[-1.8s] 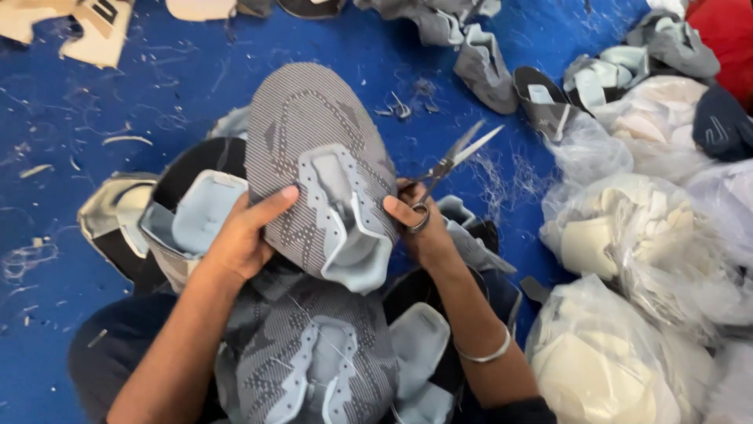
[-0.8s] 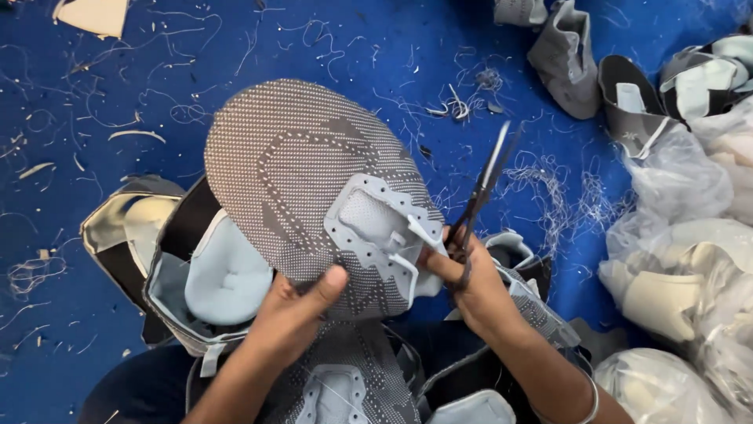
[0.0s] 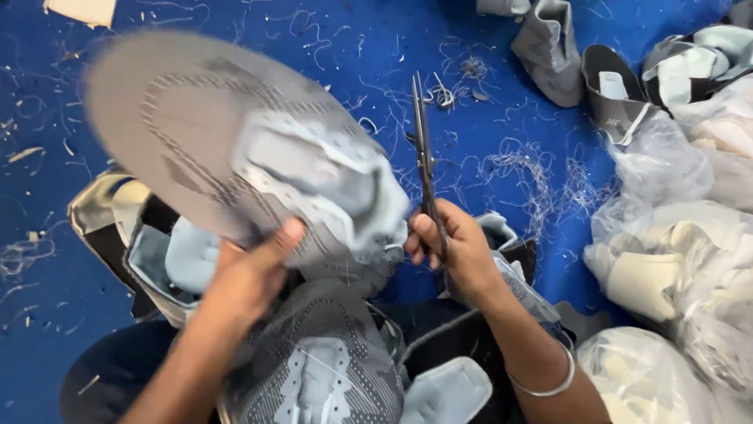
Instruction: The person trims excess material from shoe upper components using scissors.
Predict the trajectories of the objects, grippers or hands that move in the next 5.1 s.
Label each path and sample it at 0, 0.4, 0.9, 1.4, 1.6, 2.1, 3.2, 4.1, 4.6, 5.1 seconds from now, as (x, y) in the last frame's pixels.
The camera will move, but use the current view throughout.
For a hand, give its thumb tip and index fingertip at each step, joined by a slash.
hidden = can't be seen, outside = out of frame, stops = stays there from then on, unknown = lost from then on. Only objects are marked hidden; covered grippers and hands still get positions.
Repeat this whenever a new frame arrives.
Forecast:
metal scissors: (426, 171) (375, 222) (364, 215) (362, 222) (373, 218) (375, 223) (372, 218) (366, 226) stops
grey knit shoe upper: (253, 159) (167, 132) (205, 136) (220, 154) (209, 149) (211, 149) (227, 151) (259, 166) (293, 186) (288, 187)
left hand: (294, 227)/(287, 194) (235, 206)/(225, 170) (260, 209)/(258, 176) (266, 219)/(268, 191) (260, 218)/(261, 191) (262, 218)/(264, 196) (277, 227)/(281, 203) (298, 238)/(298, 223) (285, 230)/(303, 221) (261, 211)/(287, 204)
right hand: (420, 220)/(414, 225) (392, 260)/(417, 253) (376, 254)/(409, 245) (378, 254)/(409, 250) (381, 250)/(412, 249) (380, 260)/(419, 251) (371, 258)/(414, 250) (365, 264)/(409, 253) (368, 257)/(405, 251) (369, 255)/(407, 254)

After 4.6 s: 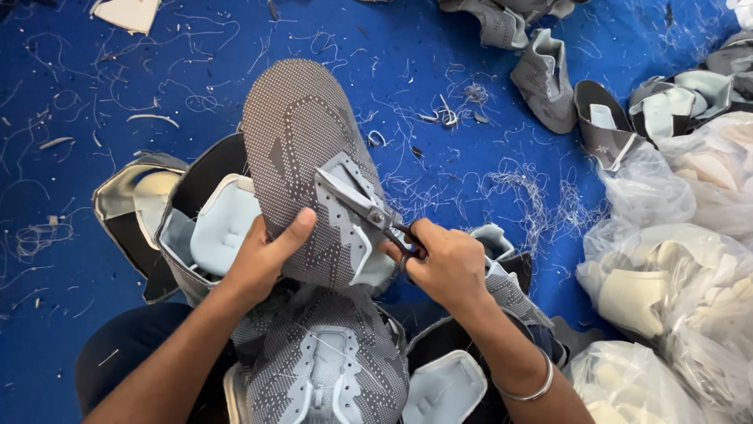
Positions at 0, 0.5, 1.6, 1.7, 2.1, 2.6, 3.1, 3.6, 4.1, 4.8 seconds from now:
metal scissors: (376, 217) (375, 217) (385, 208) (388, 209) (387, 207) (448, 173) (480, 186) (470, 188) (391, 204) (379, 204)
grey knit shoe upper: (315, 177) (312, 176) (305, 176) (305, 176) (304, 179) (350, 205) (360, 199) (348, 201) (293, 151) (266, 139)
left hand: (307, 216)/(320, 211) (286, 197)/(309, 192) (274, 193)/(292, 190) (274, 193)/(291, 190) (269, 190)/(290, 184) (317, 249)/(324, 233) (306, 216)/(277, 166) (322, 232)/(332, 211) (282, 196)/(285, 171) (278, 193)/(273, 167)
right hand: (381, 247)/(415, 243) (382, 245)/(416, 246) (382, 244)/(424, 244) (384, 241)/(426, 244) (389, 239)/(424, 243) (433, 256)/(427, 242) (418, 243)/(414, 193) (410, 250)/(408, 202) (377, 249)/(408, 238) (390, 231)/(423, 230)

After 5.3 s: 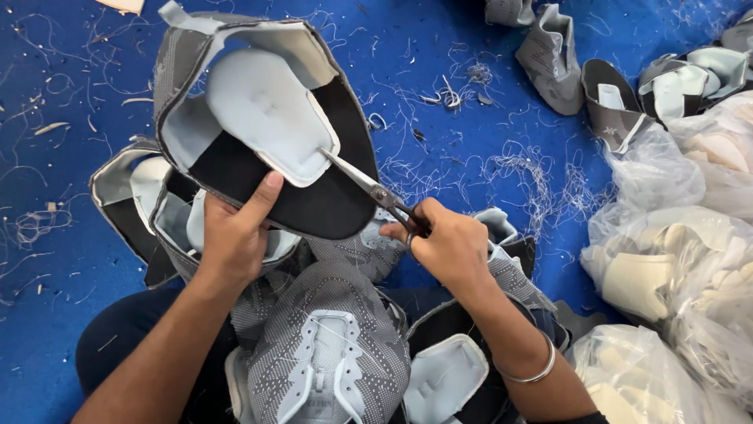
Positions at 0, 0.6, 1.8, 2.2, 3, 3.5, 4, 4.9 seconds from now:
metal scissors: (381, 196) (372, 207) (372, 208) (400, 188) (486, 160) (470, 153) (458, 153) (413, 150)
grey knit shoe upper: (268, 127) (275, 130) (275, 130) (274, 129) (343, 200) (375, 202) (363, 242) (383, 270)
left hand: (275, 179)/(271, 151) (281, 182)/(277, 153) (278, 181)/(277, 157) (280, 181)/(277, 155) (297, 193)/(292, 164) (291, 231)/(300, 247) (316, 217)/(301, 157) (313, 197)/(319, 178)
right hand: (382, 230)/(423, 225) (376, 242)/(413, 229) (384, 244)/(411, 237) (396, 230)/(414, 230) (448, 211)/(435, 188) (446, 198)/(413, 170) (419, 210)/(399, 178) (417, 208)/(391, 206)

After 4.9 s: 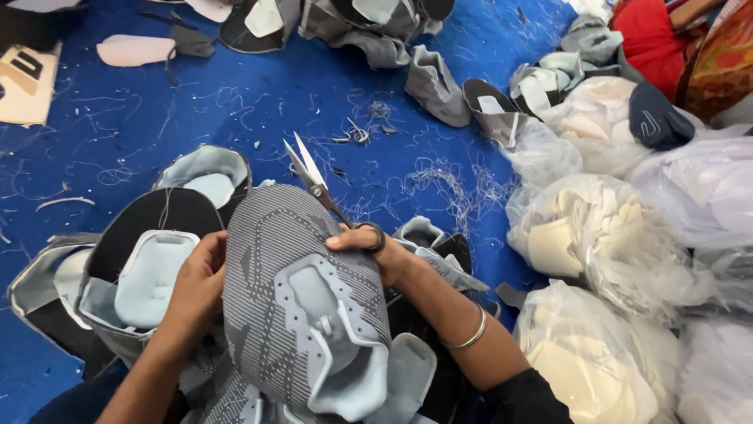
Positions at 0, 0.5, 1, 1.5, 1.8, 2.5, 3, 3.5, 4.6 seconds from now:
metal scissors: (319, 191) (469, 183) (345, 231) (349, 227) (353, 211) (346, 177) (340, 184) (366, 187) (326, 207)
grey knit shoe upper: (306, 300) (454, 40) (439, 55) stops
grey knit shoe upper: (147, 271) (147, 271) (147, 271) (147, 271) (129, 285) (245, 318) (273, 264) (294, 215) (177, 165)
left hand: (241, 254)/(245, 236) (247, 258)/(251, 250) (249, 261)/(249, 250) (209, 247)/(180, 220) (219, 285)/(176, 255) (168, 370)/(205, 316) (217, 249)/(228, 241) (236, 260)/(264, 214) (218, 188)/(230, 182)
right hand: (334, 240)/(314, 244) (474, 157)/(460, 153) (369, 248)/(378, 238) (362, 252)/(385, 253) (367, 238)/(379, 243) (353, 212)/(354, 218) (333, 230)/(325, 218) (344, 210)/(336, 214) (326, 256)/(361, 227)

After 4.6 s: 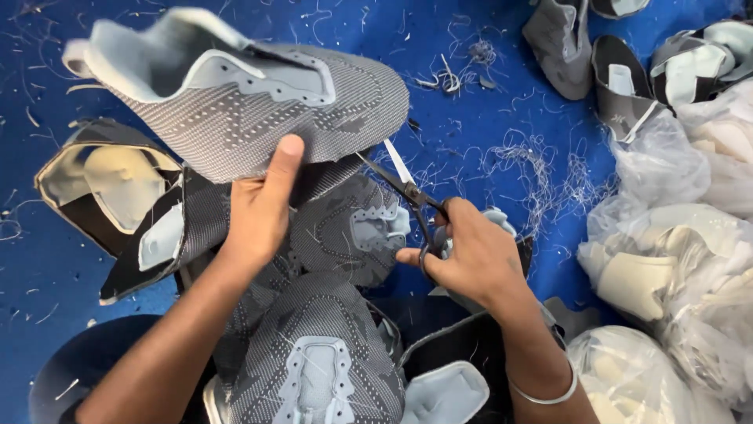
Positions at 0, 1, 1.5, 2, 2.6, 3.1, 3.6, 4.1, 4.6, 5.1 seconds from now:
metal scissors: (412, 192) (423, 194) (452, 184) (428, 194) (519, 158) (502, 184) (412, 195) (414, 191) (412, 191) (401, 200)
grey knit shoe upper: (241, 100) (256, 103) (259, 112) (264, 103) (297, 137) (375, 158) (300, 110) (310, 116) (313, 120) (319, 123)
left hand: (290, 145)/(303, 132) (242, 132)/(265, 109) (247, 136)/(267, 116) (253, 145)/(255, 113) (263, 202)/(265, 155) (354, 213)/(351, 181) (295, 166)/(281, 123) (305, 169)/(291, 124) (307, 169)/(295, 128) (300, 162)/(299, 129)
right hand: (398, 257)/(447, 228) (410, 252)/(454, 228) (439, 250)/(482, 224) (419, 239)/(457, 237) (485, 199)/(461, 201) (420, 223)/(447, 207) (399, 239)/(441, 231) (417, 215)/(451, 223) (411, 222)/(450, 228) (390, 237)/(443, 237)

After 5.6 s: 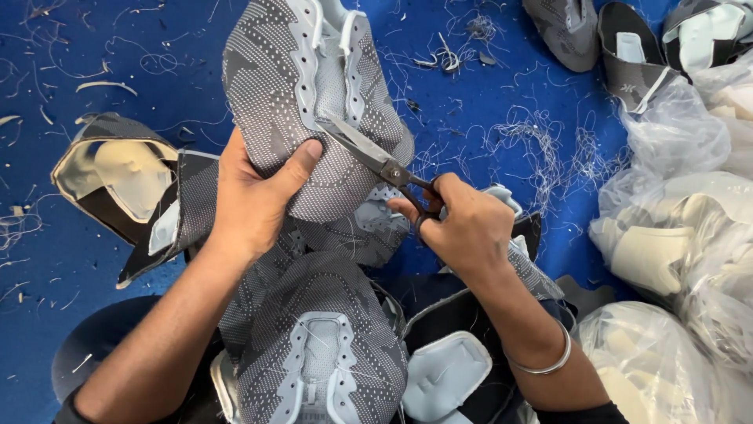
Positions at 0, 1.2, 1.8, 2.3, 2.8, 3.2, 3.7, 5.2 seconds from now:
metal scissors: (394, 173) (479, 121) (485, 151) (414, 143) (415, 142) (433, 137) (425, 144) (481, 123)
grey knit shoe upper: (315, 104) (348, 107) (340, 130) (265, 103) (282, 117) (263, 106) (261, 106) (354, 152)
left hand: (314, 151)/(297, 119) (340, 185)/(329, 130) (283, 133)/(307, 116) (184, 94)/(219, 62) (207, 106)/(230, 72) (184, 95)/(215, 59) (183, 96)/(212, 58) (310, 157)/(324, 128)
right hand: (389, 206)/(440, 207) (438, 179)/(431, 183) (422, 192)/(442, 185) (402, 214)/(420, 200) (397, 214)/(422, 190) (424, 200)/(428, 197) (408, 204)/(426, 204) (422, 178)/(434, 168)

